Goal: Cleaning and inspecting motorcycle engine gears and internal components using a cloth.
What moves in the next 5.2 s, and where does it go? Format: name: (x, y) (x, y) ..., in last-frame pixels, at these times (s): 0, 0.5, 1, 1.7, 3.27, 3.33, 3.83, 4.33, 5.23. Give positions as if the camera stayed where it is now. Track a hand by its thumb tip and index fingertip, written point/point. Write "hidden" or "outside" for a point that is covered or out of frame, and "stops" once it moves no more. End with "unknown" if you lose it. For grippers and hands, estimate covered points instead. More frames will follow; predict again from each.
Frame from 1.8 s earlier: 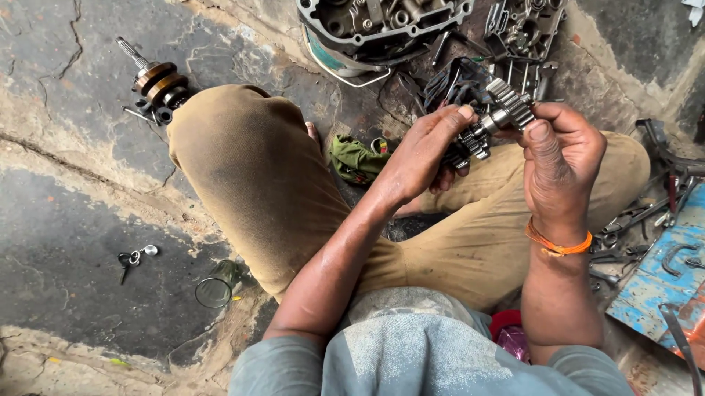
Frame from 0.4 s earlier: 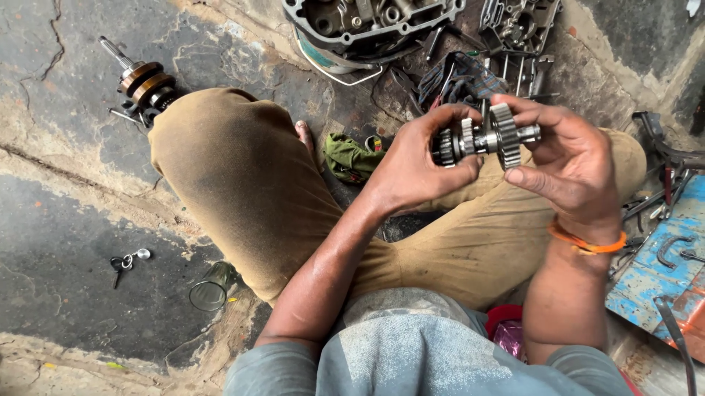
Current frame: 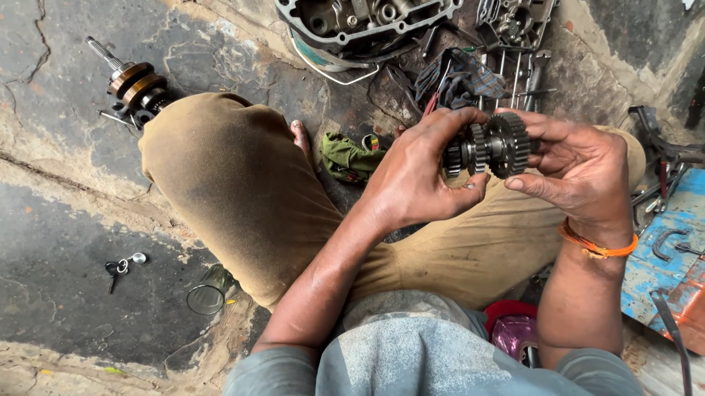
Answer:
transmission shaft with gear cluster: (487, 147) (484, 143) (475, 149) (480, 140) (470, 116) (462, 108) (245, 83) (278, 42) outside
small round steel gear: hidden hidden hidden hidden hidden hidden outside outside (416, 69)
left hand: (480, 177)/(481, 111) (479, 176)/(480, 104) (452, 173)/(473, 125) (466, 153)/(492, 90) (446, 105)/(451, 102) (441, 96)/(446, 91) (225, 43)/(233, 43) (216, 73)/(217, 74) outside
right hand: (512, 180)/(522, 131) (498, 181)/(513, 138) (527, 179)/(540, 126) (485, 175)/(520, 91) (514, 87)/(488, 77) (531, 69)/(504, 60) outside unknown

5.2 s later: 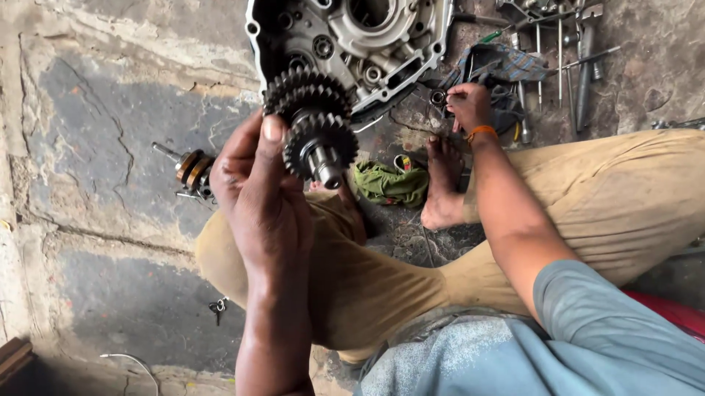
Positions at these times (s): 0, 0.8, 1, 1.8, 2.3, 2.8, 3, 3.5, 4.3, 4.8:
transmission shaft with gear cluster: (312, 121) (378, 138) (391, 139) (380, 161) (387, 162) (389, 161) (393, 159) (390, 144) (376, 134) (382, 145)
small round steel gear: (438, 98) hidden hidden hidden hidden hidden hidden hidden (508, 71) (499, 229)
left hand: (267, 127)/(278, 106) (338, 132)/(362, 127) (352, 130)/(372, 132) (366, 137)/(359, 132) (374, 138)/(362, 130) (374, 142)/(367, 131) (376, 141)/(359, 125) (364, 144)/(364, 126) (360, 140)/(342, 123) (361, 148)/(351, 128)
right hand: (448, 96)/(449, 91) (487, 53)/(491, 48) (466, 145)/(474, 100) (420, 197)/(420, 169) (427, 196)/(426, 175) (420, 201)/(423, 173) (426, 190)/(432, 165) (511, 43)/(501, 38) (540, 49)/(499, 47) (528, 210)/(506, 149)

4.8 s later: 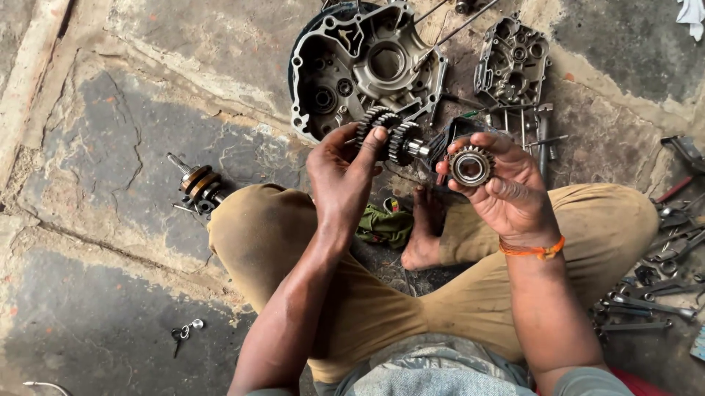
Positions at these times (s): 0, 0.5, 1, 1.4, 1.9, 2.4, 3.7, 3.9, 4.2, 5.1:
transmission shaft with gear cluster: (392, 136) (404, 143) (410, 146) (407, 154) (409, 164) (413, 165) (387, 125) (371, 121) (356, 124) (369, 131)
small round steel gear: (470, 167) (462, 161) (434, 161) (432, 164) (432, 173) (428, 174) (400, 136) (385, 130) (376, 137) (389, 146)
green cloth: (383, 223) (383, 223) (383, 223) (383, 223) (383, 223) (383, 223) (383, 223) (375, 228) (441, 207) (491, 132)
left hand: (379, 132)/(371, 125) (390, 136)/(375, 128) (399, 137)/(389, 132) (398, 142)/(401, 144) (401, 147)/(400, 154) (400, 147)/(399, 149) (392, 131)/(371, 109) (383, 127)/(354, 107) (369, 110)/(339, 105) (381, 119)/(360, 110)
right hand: (492, 181)/(478, 138) (451, 182)/(493, 130) (430, 181)/(440, 151) (434, 183)/(429, 145) (438, 195)/(429, 164) (419, 198)/(433, 157) (403, 154)/(407, 167) (377, 219)/(384, 211) (426, 195)/(424, 180) (494, 70)/(501, 70)

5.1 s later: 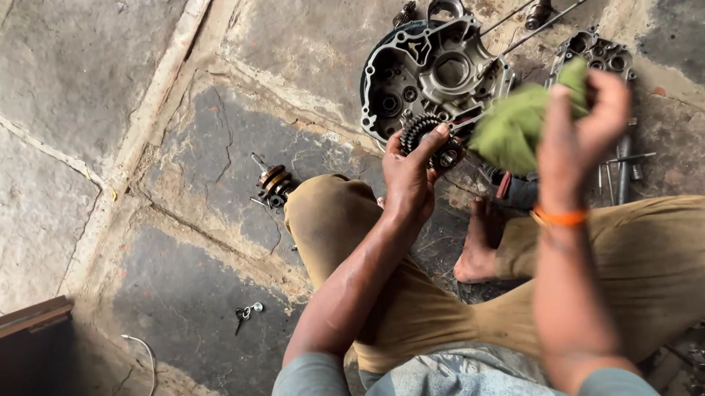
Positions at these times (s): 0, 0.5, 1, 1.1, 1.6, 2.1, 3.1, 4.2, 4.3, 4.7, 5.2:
transmission shaft with gear cluster: (428, 141) (414, 136) (419, 135) (419, 135) (419, 134) (415, 142) (435, 147) (437, 140) (440, 147) (428, 160) (441, 156)
green cloth: (523, 123) (485, 134) (504, 193) (499, 174) (503, 161) (496, 149) (497, 176) (499, 195) (505, 179) (470, 160) (461, 220)
left hand: (440, 130)/(422, 123) (439, 136)/(408, 128) (432, 127)/(415, 120) (428, 126)/(417, 121) (447, 136)/(413, 123) (445, 142)/(411, 131) (464, 151)/(425, 125) (405, 118)/(445, 129) (408, 127)/(453, 143) (427, 133)/(451, 138) (410, 125)/(443, 134)
right hand: (554, 87)/(562, 86) (450, 170)/(456, 159) (511, 166)/(485, 168) (519, 164)/(499, 175) (463, 167)/(462, 152) (449, 189)/(456, 169) (481, 162)/(465, 164) (524, 187)/(506, 171) (530, 185)/(505, 163) (425, 200)/(450, 137) (462, 228)/(483, 180)

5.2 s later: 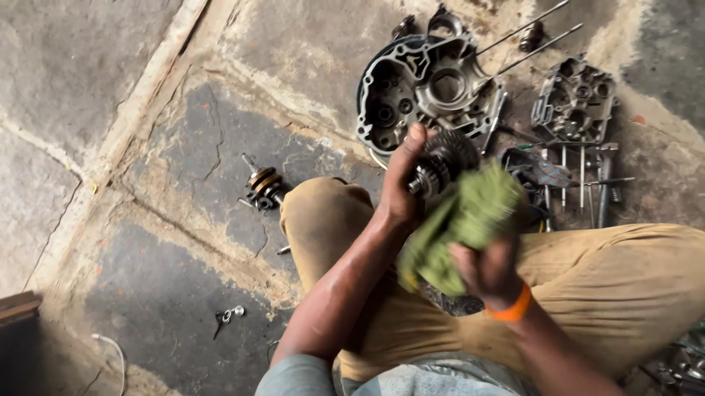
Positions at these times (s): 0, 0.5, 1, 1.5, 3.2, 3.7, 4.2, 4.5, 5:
transmission shaft with gear cluster: (443, 164) (438, 168) (436, 171) (466, 200) hidden hidden (440, 232) (440, 232) hidden
green cloth: (468, 225) (451, 212) (464, 191) outside hidden (690, 126) (598, 160) (556, 204) (507, 207)
gear shift drum with forks: (532, 36) (532, 36) (532, 36) hidden (510, 57) (566, 82) (555, 114) (535, 161) (481, 164)
left hand: (414, 132)/(446, 142) (412, 131)/(440, 141) (416, 134)/(448, 140) (482, 211)/(460, 191) (512, 64)/(521, 41) (595, 47)/(575, 13) (616, 144)/(587, 73) (479, 166)/(495, 153) (478, 203)/(481, 171)
right hand: (461, 236)/(484, 189) (432, 231)/(441, 220) (455, 205)/(460, 190) outside unknown

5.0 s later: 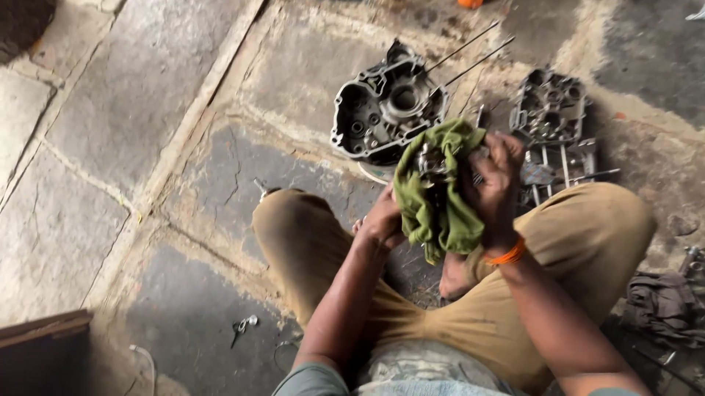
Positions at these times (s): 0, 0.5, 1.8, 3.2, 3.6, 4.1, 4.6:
green cloth: (438, 192) (425, 198) (422, 205) (444, 210) (458, 206) (437, 199) (435, 203)
gear shift drum with forks: (433, 167) (431, 162) (431, 166) (466, 178) (489, 173) (429, 160) (424, 157)
left hand: (418, 194)/(423, 169) (413, 179)/(421, 171) (407, 182)/(409, 179) (408, 188)/(401, 163) (400, 196)/(387, 170) (425, 167)/(430, 162) (412, 163)/(428, 159)
right hand: (460, 157)/(463, 147) (426, 207)/(432, 175) (440, 199)/(437, 178) (476, 191)/(467, 179) (514, 178)/(503, 165) (452, 201)/(455, 191) (450, 182)/(439, 177)

